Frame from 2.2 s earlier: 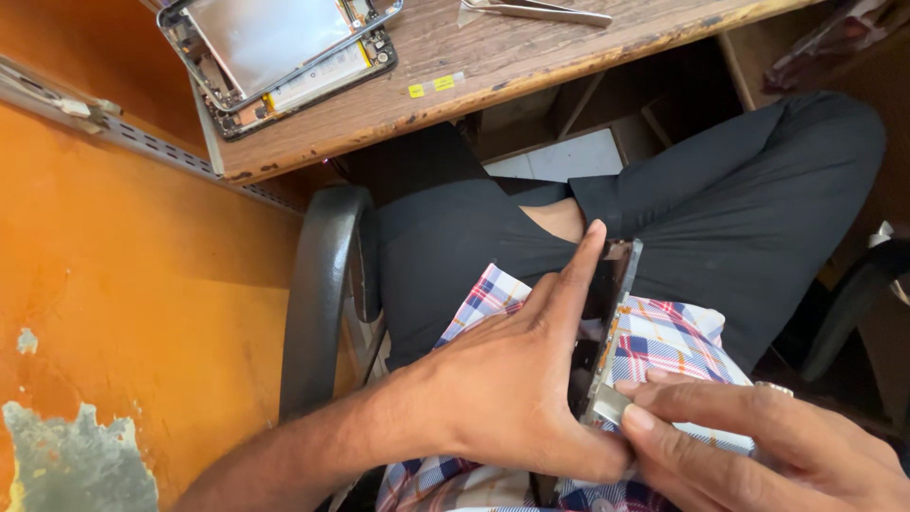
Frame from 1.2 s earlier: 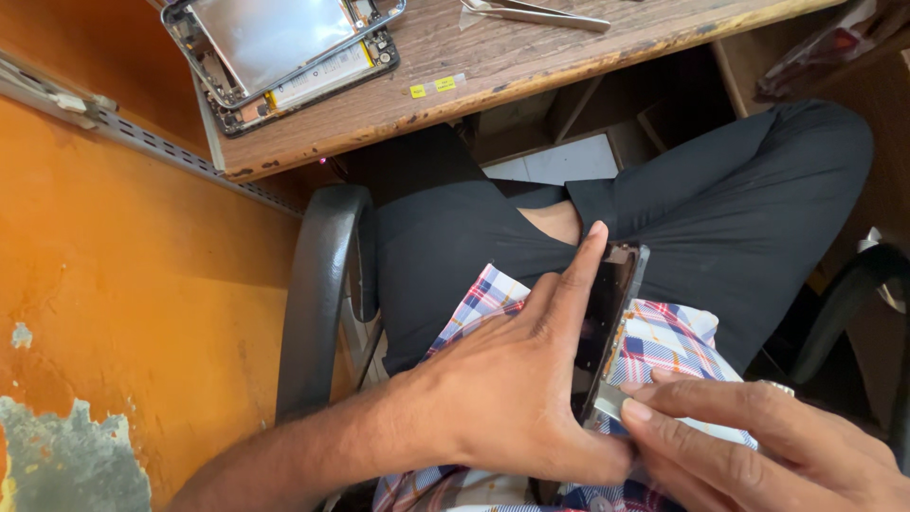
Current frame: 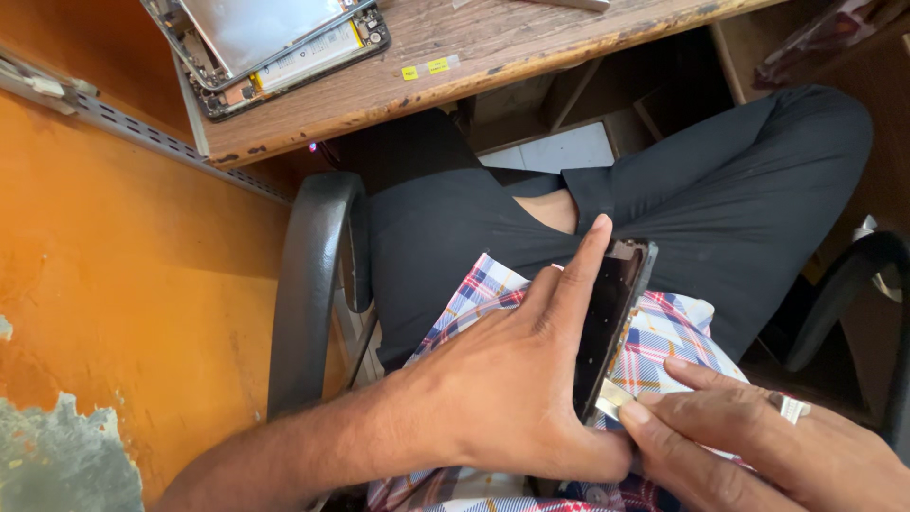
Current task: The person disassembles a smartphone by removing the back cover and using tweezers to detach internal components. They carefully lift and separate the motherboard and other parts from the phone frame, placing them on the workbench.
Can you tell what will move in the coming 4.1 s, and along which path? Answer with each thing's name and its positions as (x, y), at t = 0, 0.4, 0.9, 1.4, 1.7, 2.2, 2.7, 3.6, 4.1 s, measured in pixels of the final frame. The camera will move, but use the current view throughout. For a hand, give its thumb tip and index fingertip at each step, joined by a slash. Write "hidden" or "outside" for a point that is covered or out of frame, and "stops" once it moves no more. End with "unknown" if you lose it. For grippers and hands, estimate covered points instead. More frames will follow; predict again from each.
small metal razor blade: (614, 401) (612, 398) (609, 399) (614, 404) (615, 402) (616, 402) (609, 390) (603, 386) (601, 389)
thin orange button flex cable: (624, 337) (621, 337) (616, 338) (620, 340) (621, 340) (623, 340) (613, 334) (607, 320) (605, 321)
left hand: (614, 459)/(580, 218) (615, 456)/(579, 219) (613, 457)/(572, 224) (618, 462)/(572, 225) (616, 461)/(574, 223) (615, 456)/(576, 216) (613, 452)/(572, 222) (603, 440)/(570, 220) (604, 445)/(567, 223)
right hand: (646, 462)/(631, 411) (661, 462)/(626, 412) (644, 463)/(624, 415) (638, 457)/(635, 429) (645, 461)/(635, 427) (655, 477)/(625, 419) (648, 467)/(623, 401) (637, 442)/(624, 401) (626, 427)/(620, 402)

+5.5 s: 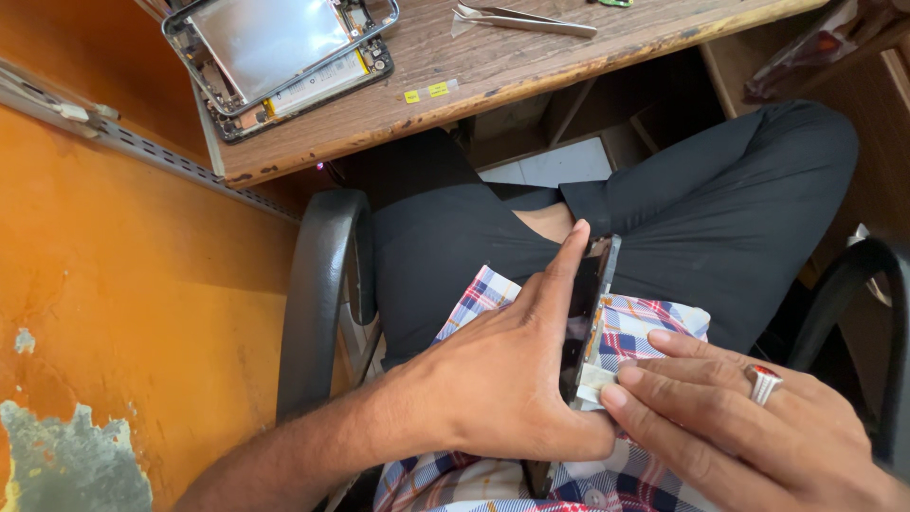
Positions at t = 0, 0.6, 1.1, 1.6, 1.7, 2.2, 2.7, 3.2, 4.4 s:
small metal razor blade: (596, 384) (596, 380) (595, 372) (593, 372) (594, 373) (594, 367) stops
right hand: (649, 449)/(613, 390) (637, 445)/(607, 391) (643, 440)/(613, 384) (638, 432)/(608, 388) (638, 435)/(610, 384) (645, 430)/(614, 386) (641, 425)/(612, 379) (640, 426)/(618, 373) (624, 413)/(612, 368)

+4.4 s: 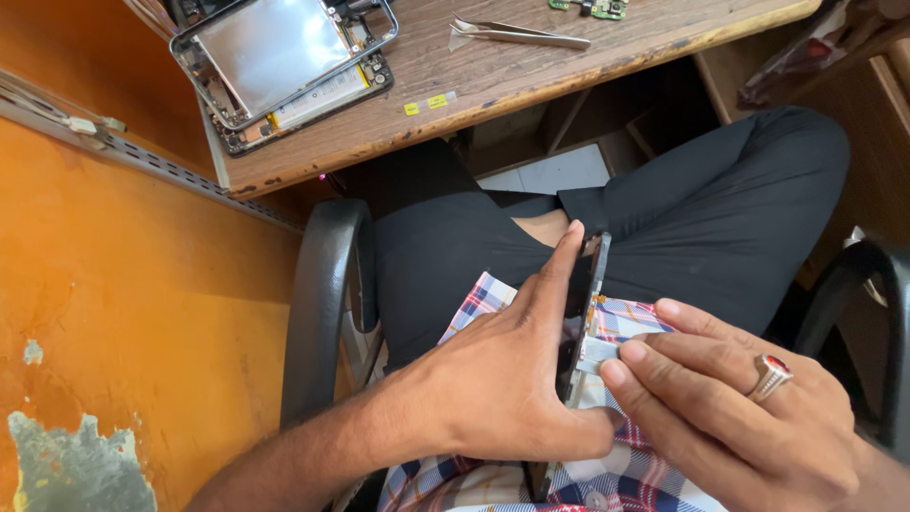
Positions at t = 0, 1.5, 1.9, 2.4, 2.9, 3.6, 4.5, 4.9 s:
smartphone frame with screen: (584, 320) (575, 278) (645, 324) (627, 347) (615, 364) (611, 361) stops
small metal razor blade: (597, 357) (641, 253) (655, 266) (674, 358) (667, 383) (648, 390) (659, 386) (640, 385)
thin orange button flex cable: (591, 313) (529, 289) (590, 343) (579, 355) (584, 368) (578, 360) (585, 350) (583, 351)
left hand: (594, 434)/(556, 229) (685, 412)/(509, 171) (587, 353)/(521, 207) (573, 356)/(536, 248) (574, 367)/(540, 260) (567, 359)/(538, 256) (579, 357)/(538, 259) (577, 353)/(539, 256)
right hand: (624, 405)/(612, 361) (644, 267)/(628, 272) (655, 280)/(647, 286) (687, 377)/(681, 350) (680, 400)/(690, 377) (666, 405)/(679, 377) (665, 402)/(683, 372) (660, 399)/(660, 370)

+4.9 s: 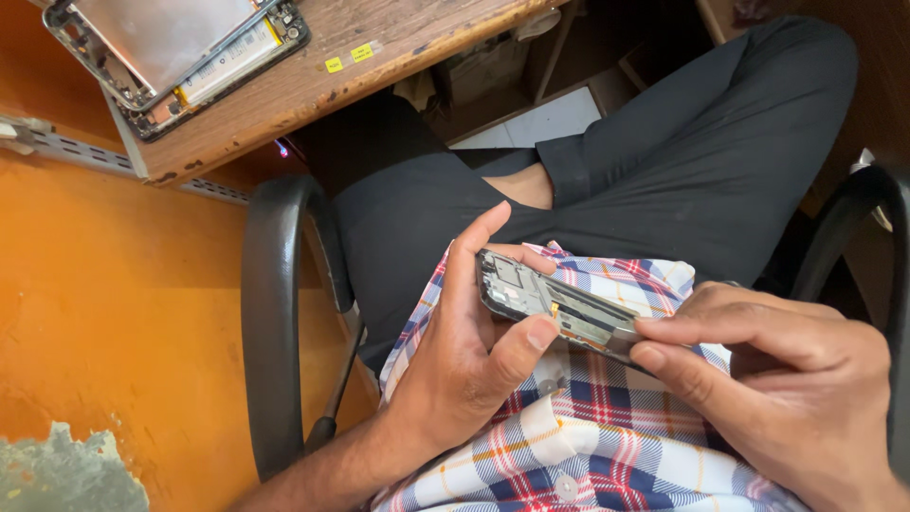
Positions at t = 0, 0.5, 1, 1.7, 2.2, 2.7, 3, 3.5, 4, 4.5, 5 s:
left hand: (544, 318)/(503, 213) (547, 323)/(505, 217) (547, 323)/(508, 220) (547, 325)/(508, 225) (548, 327)/(511, 226) (555, 331)/(513, 226) (552, 330)/(513, 224) (555, 328)/(514, 224) (558, 330)/(520, 226) stops
right hand: (644, 356)/(643, 325) (641, 350)/(657, 318) (635, 353)/(640, 319) (636, 345)/(650, 313) (638, 342)/(649, 312) (646, 350)/(651, 324) (643, 340)/(646, 321) (639, 351)/(654, 318) (643, 355)/(657, 326) (637, 341)/(654, 323) (641, 337)/(641, 320)

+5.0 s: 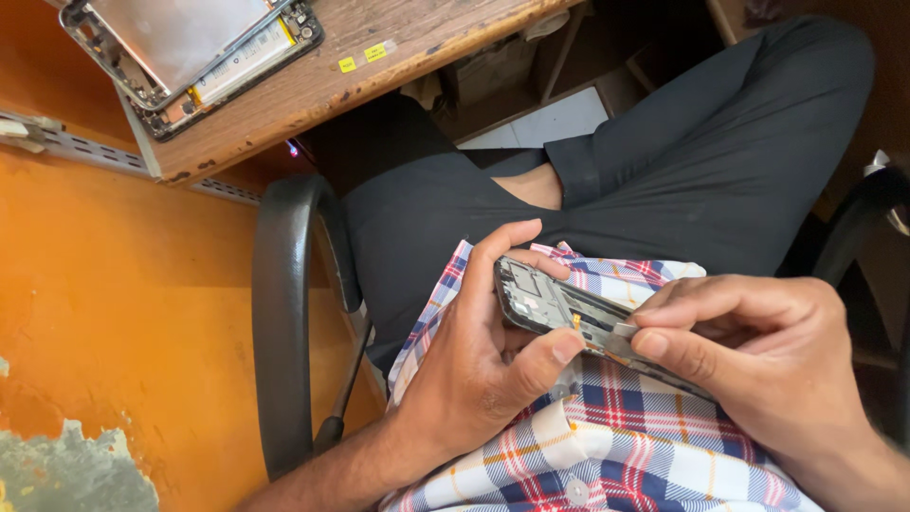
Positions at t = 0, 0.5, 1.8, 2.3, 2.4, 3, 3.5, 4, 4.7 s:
smartphone frame with screen: (603, 327) (604, 324) (550, 317) (608, 311) (611, 313) (611, 303) (614, 301) stops
small metal razor blade: (621, 338) (619, 337) (582, 336) (617, 323) (616, 322) (620, 317) stops
thin orange button flex cable: (576, 323) (577, 321) (530, 321) (584, 308) (585, 311) (586, 301) (587, 299) (589, 302) (594, 303)
left hand: (567, 335)/(530, 230) (571, 336)/(533, 229) (525, 328)/(498, 230) (582, 322)/(540, 215) (583, 324)/(540, 214) (579, 315)/(538, 213) (582, 315)/(539, 213) stops
right hand: (647, 340)/(647, 322) (643, 334)/(642, 318) (609, 343)/(608, 328) (645, 331)/(647, 309) (643, 324)/(646, 307) (650, 332)/(652, 307) (648, 333)/(665, 298) (645, 310)/(646, 295) (646, 309)/(651, 292)

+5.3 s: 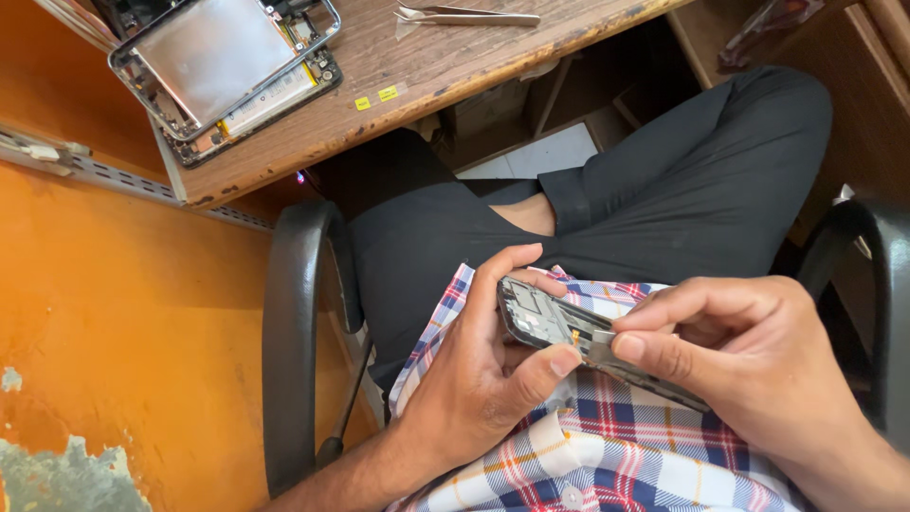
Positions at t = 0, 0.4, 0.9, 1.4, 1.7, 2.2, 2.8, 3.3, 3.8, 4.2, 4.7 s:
smartphone frame with screen: (600, 341) (600, 341) (601, 339) (607, 342) (588, 338) (490, 246) (466, 228) (448, 201) (460, 189) (520, 75) outside
small metal razor blade: (601, 348) (601, 351) (600, 351) (650, 303) (644, 253) outside outside outside outside outside hidden
thin orange button flex cable: (576, 340) (578, 339) (585, 341) (637, 307) (633, 253) outside outside outside outside hidden hidden
left hand: (564, 355)/(533, 254) (566, 356)/(533, 254) (566, 356)/(535, 254) (565, 355)/(536, 255) (541, 344)/(516, 249) (426, 265)/(410, 182) (398, 251)/(388, 169) (412, 269)/(355, 149) (441, 281)/(358, 120) (467, 191)/(354, 46) (480, 99)/outside
right hand: (627, 342)/(630, 326) (633, 360)/(634, 339) (629, 358)/(628, 340) (671, 299)/(662, 285) (671, 248)/(660, 236) outside outside outside (569, 260)/(479, 103) (584, 129)/outside (551, 61)/outside

